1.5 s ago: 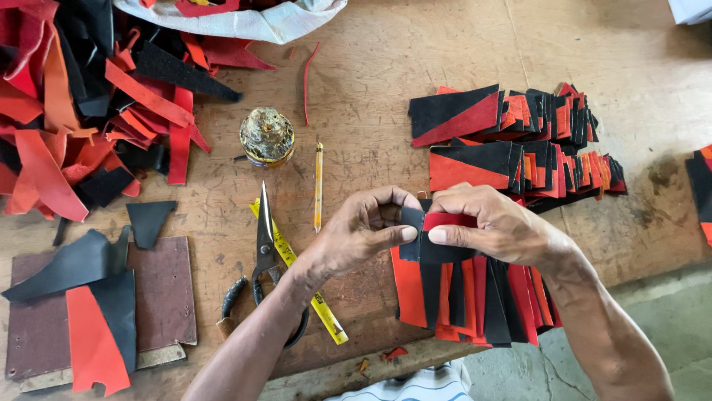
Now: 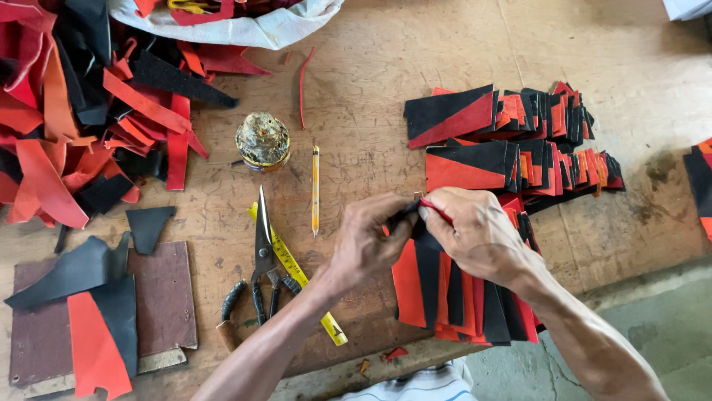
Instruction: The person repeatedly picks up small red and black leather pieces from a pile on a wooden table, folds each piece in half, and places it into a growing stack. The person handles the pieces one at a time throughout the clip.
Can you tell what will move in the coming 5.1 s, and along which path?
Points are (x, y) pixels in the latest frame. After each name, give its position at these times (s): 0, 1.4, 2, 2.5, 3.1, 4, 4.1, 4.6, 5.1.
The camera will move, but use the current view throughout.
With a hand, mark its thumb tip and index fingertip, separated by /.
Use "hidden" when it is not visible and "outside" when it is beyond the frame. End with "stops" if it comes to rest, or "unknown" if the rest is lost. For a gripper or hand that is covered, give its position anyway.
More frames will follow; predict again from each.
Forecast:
black leather panel with red strip: (421, 216) (402, 220) (397, 228) (388, 215) (392, 232) stops
left hand: (412, 218)/(418, 207) (400, 201)/(402, 173) (401, 201)/(406, 184) (386, 190)/(378, 165) (399, 193)/(403, 182) (391, 181)/(390, 169) (389, 178)/(390, 167) (387, 188)/(382, 167) (394, 192)/(381, 166)
right hand: (423, 210)/(427, 206) (470, 163)/(436, 170) (418, 189)/(424, 194) (439, 206)/(430, 192) (413, 187)/(408, 186) (452, 158)/(433, 156) (450, 159)/(431, 156) (449, 154)/(426, 157) (415, 187)/(411, 165)

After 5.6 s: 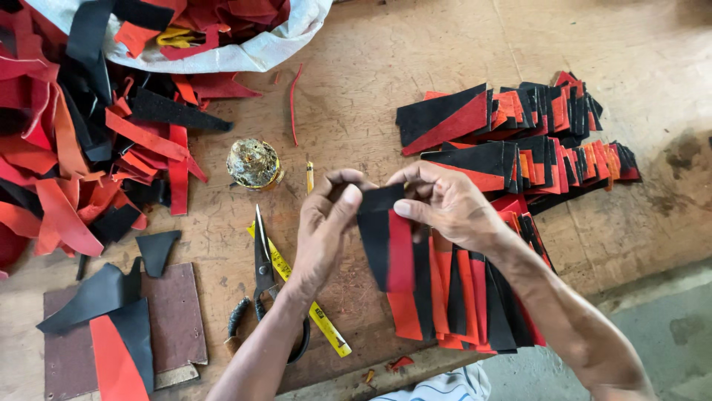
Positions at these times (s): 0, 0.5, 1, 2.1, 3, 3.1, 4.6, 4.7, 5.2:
black leather panel with red strip: (386, 239) (408, 267) (412, 272) (421, 284) stops
black leather panel with red triangle: (443, 118) (443, 118) (443, 118) (445, 117) (460, 61) (464, 105) (374, 279) stops
small black leather piece: hidden hidden hidden hidden (490, 48) (505, 80) hidden hidden (419, 268)
crimson and black leather panel: hidden hidden hidden hidden (468, 126) (476, 130) (467, 162) stops
left hand: (357, 191)/(359, 179) (375, 223)/(382, 196) (406, 233)/(412, 206) (485, 154)/(500, 120) (470, 53)/(468, 56) (466, 61)/(461, 62) (406, 266)/(412, 258) (407, 264)/(415, 255) (408, 263)/(407, 246)
right hand: (397, 206)/(388, 188) (460, 166)/(457, 150) (531, 147)/(523, 135) (553, 127)/(543, 100) (517, 126)/(514, 107) (512, 124)/(511, 112) (412, 276)/(407, 248) (411, 275)/(406, 247) (517, 186)/(510, 157)

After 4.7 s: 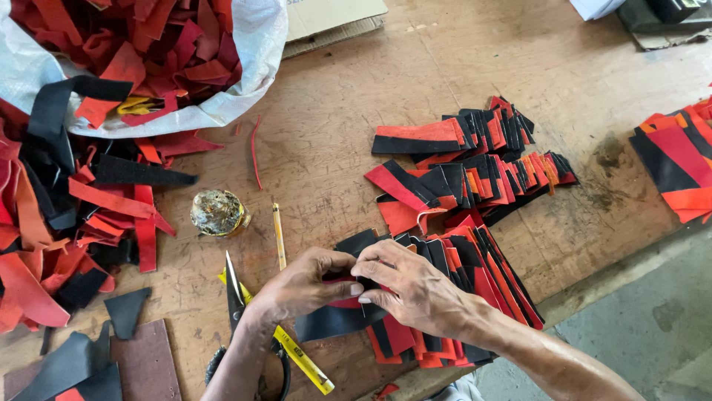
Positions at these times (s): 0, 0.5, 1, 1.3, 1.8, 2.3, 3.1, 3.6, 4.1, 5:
black leather panel with red triangle: (337, 311) (343, 310) (343, 309) (345, 308) (348, 305) (342, 300) (330, 281) (327, 289) stops
small black leather piece: hidden (377, 293) (377, 290) (379, 289) (380, 283) (368, 273) (377, 225) (360, 248) (363, 252) (368, 255)
crimson and black leather panel: (400, 187) (400, 187) (411, 167) (417, 168) (409, 157) (406, 152) stops
small orange-red leather piece: (433, 214) (433, 214) (436, 177) (452, 138) (456, 128) (453, 135) hidden hidden hidden hidden
yellow pencil: (279, 238) (279, 238) (279, 238) (279, 238) (279, 238) (279, 238) (282, 224) (266, 247) stops
left hand: (363, 291)/(370, 281) (364, 290)/(364, 273) (364, 286)/(365, 271) (364, 286)/(365, 271) (365, 281)/(372, 270) (354, 275)/(364, 253) (336, 257)/(343, 248) (340, 264)/(346, 256) stops
right hand: (366, 301)/(355, 274) (449, 203)/(437, 178) (449, 165)/(441, 160) (457, 123)/(452, 120) (437, 132)/(443, 120) (365, 283)/(343, 256) (384, 237)/(375, 225) (357, 250)/(351, 235) (356, 252)/(353, 240) (359, 248)/(356, 238)

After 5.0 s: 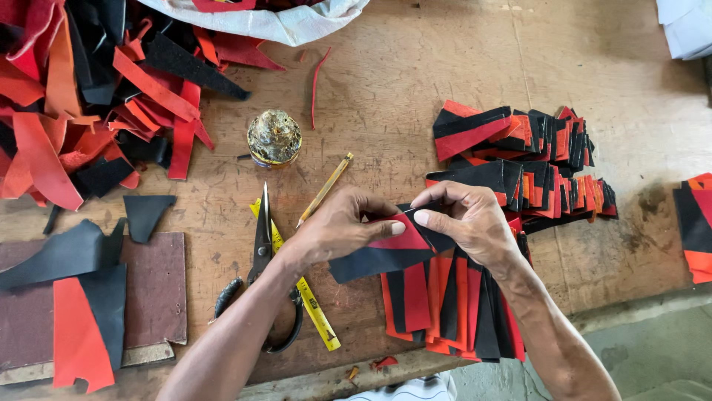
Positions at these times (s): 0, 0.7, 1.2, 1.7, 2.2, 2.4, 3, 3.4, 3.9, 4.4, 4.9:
black leather panel with red triangle: (382, 250) (384, 250) (414, 230) (440, 232) (436, 231) (436, 232) (435, 229) (435, 233) stops
small black leather piece: (428, 226) (429, 227) (406, 170) (399, 189) (395, 202) (396, 208) (394, 214) (394, 220) (395, 222) (396, 220) (397, 215)
left hand: (404, 229)/(406, 222) (403, 227)/(401, 227) (399, 212)/(404, 188) (399, 212)/(403, 181) (401, 201)/(407, 188) (400, 199)/(406, 192) (393, 198)/(401, 195) (399, 204)/(404, 203) stops
right hand: (420, 216)/(417, 206) (418, 220)/(416, 209) (434, 221)/(431, 170) (430, 216)/(427, 199) (417, 211)/(420, 198) (418, 204)/(414, 198) (423, 199)/(417, 201) (418, 205)/(419, 207) (417, 208)/(421, 208) (421, 218)/(422, 207) (420, 218)/(427, 209)

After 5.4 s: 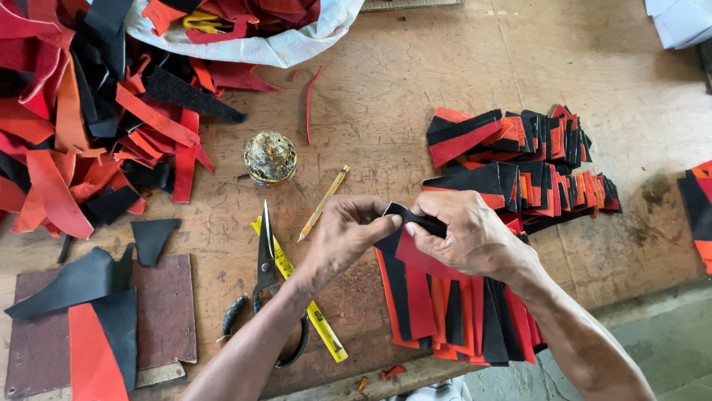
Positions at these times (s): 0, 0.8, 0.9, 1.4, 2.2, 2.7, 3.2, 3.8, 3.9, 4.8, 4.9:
small black leather piece: (392, 226) (395, 216) (392, 215) (393, 224) (394, 214) (395, 213) (397, 211) (401, 209) (397, 211) (403, 204) (411, 192)
left hand: (395, 222)/(399, 222) (394, 216)/(399, 200) (394, 215)/(399, 201) (396, 222)/(399, 211) (395, 218)/(400, 200) (398, 225)/(402, 204) (394, 222)/(401, 199) (400, 221)/(404, 198) (400, 223)/(402, 197) (409, 217)/(413, 192) (411, 224)/(414, 190)
right hand: (411, 230)/(419, 220) (414, 229)/(415, 224) (415, 226)/(414, 218) (412, 225)/(412, 224) (412, 231)/(430, 226) (416, 228)/(430, 228) (418, 224)/(421, 227) (419, 221)/(420, 225) (418, 225)/(424, 230) (423, 208)/(431, 219) (435, 206)/(436, 212)

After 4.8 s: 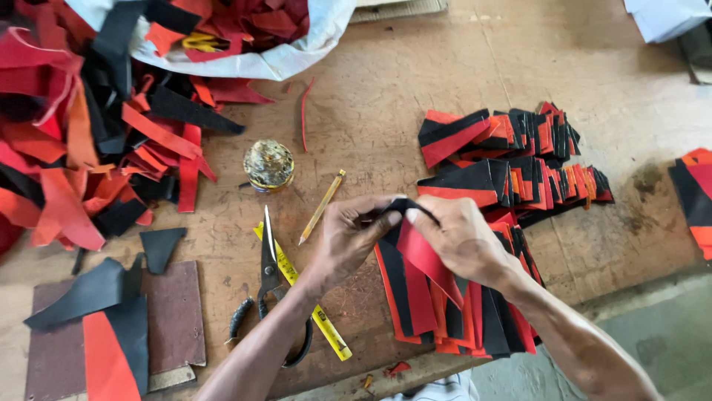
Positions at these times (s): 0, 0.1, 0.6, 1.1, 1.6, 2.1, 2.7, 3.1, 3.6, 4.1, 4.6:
black leather panel with red triangle: (432, 254) (432, 248) (420, 278) (415, 292) (420, 304) stops
small black leather piece: (396, 207) (402, 195) (394, 211) (392, 234) stops
crimson and black leather panel: (454, 138) (454, 138) (454, 138) (454, 138) (454, 138) (478, 136) (416, 237) (392, 282) (372, 277) stops
small orange-red leather piece: hidden hidden hidden hidden hidden (531, 139) (473, 207) (468, 215) (440, 220) (431, 228) (419, 235)
left hand: (399, 219)/(403, 195) (402, 226)/(403, 193) (405, 231)/(409, 212) (404, 233)/(402, 224) (470, 227)/(471, 196) (517, 150)/(512, 129) (471, 235)/(500, 224) (439, 266)/(440, 255) (401, 253)/(407, 241) (394, 254)/(401, 240) (381, 254)/(363, 259)
right hand: (413, 210)/(421, 220) (423, 207)/(426, 214) (433, 229)/(428, 235) (418, 253)/(431, 239) (531, 188)/(536, 172) (542, 146)/(544, 123) (494, 213)/(474, 199) (477, 219)/(489, 214) (451, 228)/(450, 217) (431, 235)/(429, 217) (429, 234)/(420, 224)

